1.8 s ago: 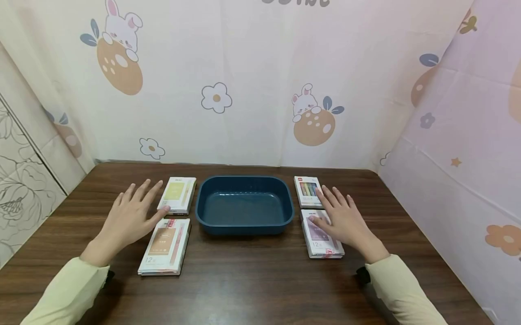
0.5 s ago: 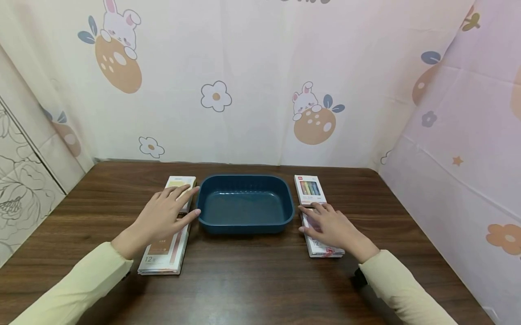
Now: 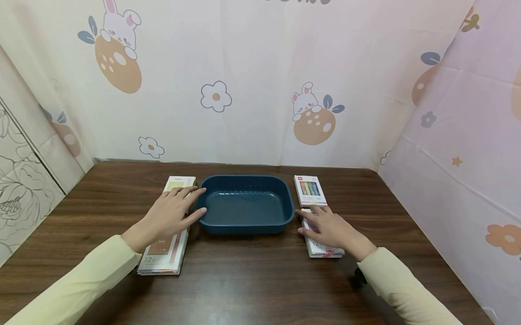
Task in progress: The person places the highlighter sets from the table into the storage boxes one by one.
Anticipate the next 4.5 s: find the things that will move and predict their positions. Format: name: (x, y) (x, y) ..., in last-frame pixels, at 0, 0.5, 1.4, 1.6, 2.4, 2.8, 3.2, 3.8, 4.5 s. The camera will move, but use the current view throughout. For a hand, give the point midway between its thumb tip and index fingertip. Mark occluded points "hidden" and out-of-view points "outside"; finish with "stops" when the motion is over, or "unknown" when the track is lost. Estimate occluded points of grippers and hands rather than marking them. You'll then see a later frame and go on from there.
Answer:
purple highlighter box: (322, 232) (322, 232) (322, 231) (323, 229) (320, 210) (311, 201) (298, 196) (283, 194) (267, 195)
right hand: (306, 222) (308, 223) (310, 221) (310, 219) (308, 199) (297, 193) (283, 189) (267, 185) (254, 187)

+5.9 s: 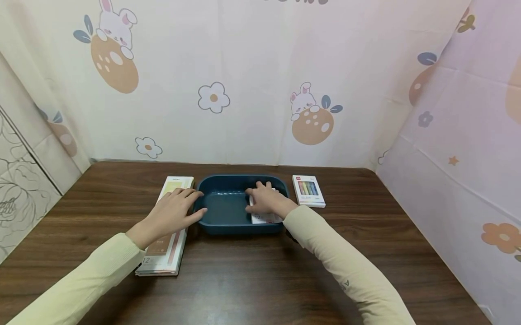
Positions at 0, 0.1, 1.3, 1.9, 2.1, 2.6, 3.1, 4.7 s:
right hand: (252, 201) (252, 202) (253, 195) (263, 181) (268, 179) (287, 174) (302, 173) (305, 184)

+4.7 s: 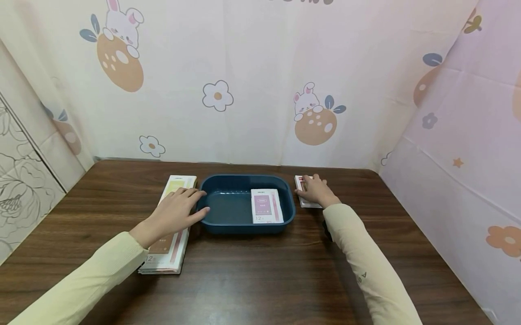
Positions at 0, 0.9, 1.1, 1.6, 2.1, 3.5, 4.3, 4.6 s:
multicolor highlighter box: (310, 190) (311, 189) (312, 187) (310, 182) (304, 183) (267, 199) (268, 203) (268, 203)
right hand: (308, 184) (309, 183) (310, 181) (308, 176) (302, 176) (263, 192) (263, 197) (264, 198)

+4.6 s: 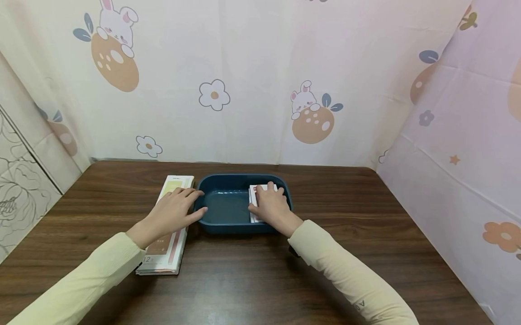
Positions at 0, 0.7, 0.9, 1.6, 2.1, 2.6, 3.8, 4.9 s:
left hand: (211, 202) (211, 202) (211, 202) (211, 202) (205, 200) (194, 211) (196, 230) (192, 229)
right hand: (261, 197) (262, 198) (264, 195) (282, 189) (290, 193) stops

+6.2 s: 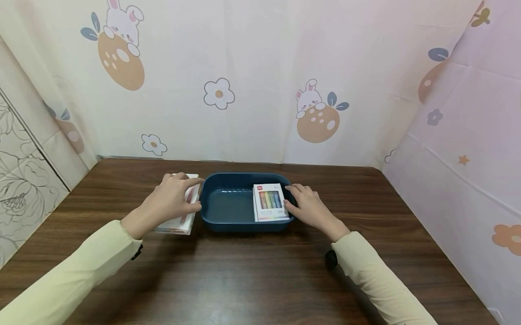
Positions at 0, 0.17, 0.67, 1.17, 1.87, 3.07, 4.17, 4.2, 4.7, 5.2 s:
orange highlighter box: (177, 206) (184, 203) (204, 196) (219, 190) (225, 197) (227, 204) stops
left hand: (208, 192) (214, 191) (234, 184) (248, 177) (253, 185) (253, 195) (253, 195) (253, 195) (252, 190) (242, 182)

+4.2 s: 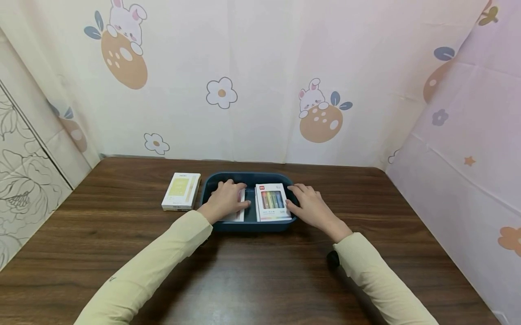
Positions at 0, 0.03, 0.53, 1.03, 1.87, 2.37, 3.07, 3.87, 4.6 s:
yellow highlighter box: (182, 190) (182, 190) (182, 190) (182, 190) (182, 190) (182, 190) (182, 191) (179, 190) (183, 178)
left hand: (255, 195) (255, 195) (254, 190) (244, 182) (204, 173) (201, 181) (202, 182) (199, 180) (203, 167)

